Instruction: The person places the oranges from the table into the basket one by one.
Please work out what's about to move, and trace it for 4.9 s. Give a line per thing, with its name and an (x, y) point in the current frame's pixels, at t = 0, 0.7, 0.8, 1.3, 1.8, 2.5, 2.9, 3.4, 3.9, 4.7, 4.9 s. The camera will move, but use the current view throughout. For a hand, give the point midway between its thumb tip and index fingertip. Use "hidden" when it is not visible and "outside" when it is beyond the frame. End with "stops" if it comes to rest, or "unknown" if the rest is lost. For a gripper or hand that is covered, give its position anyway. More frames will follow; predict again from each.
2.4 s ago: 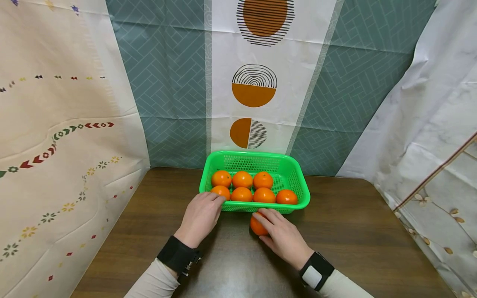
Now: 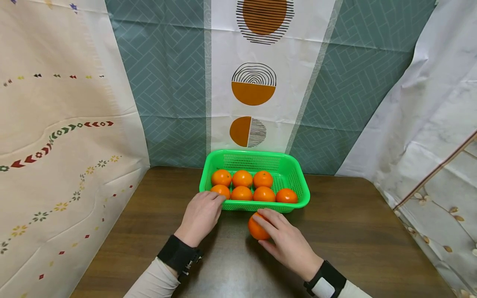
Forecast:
orange: (260, 226) (260, 219) (260, 218) (268, 201) (278, 190) (282, 177) (283, 172) (283, 170) (283, 171) (284, 176) (284, 176)
right hand: (254, 231) (255, 225) (255, 224) (263, 208) (271, 196) (276, 180) (276, 174) (276, 172) (277, 173) (277, 176) (276, 177)

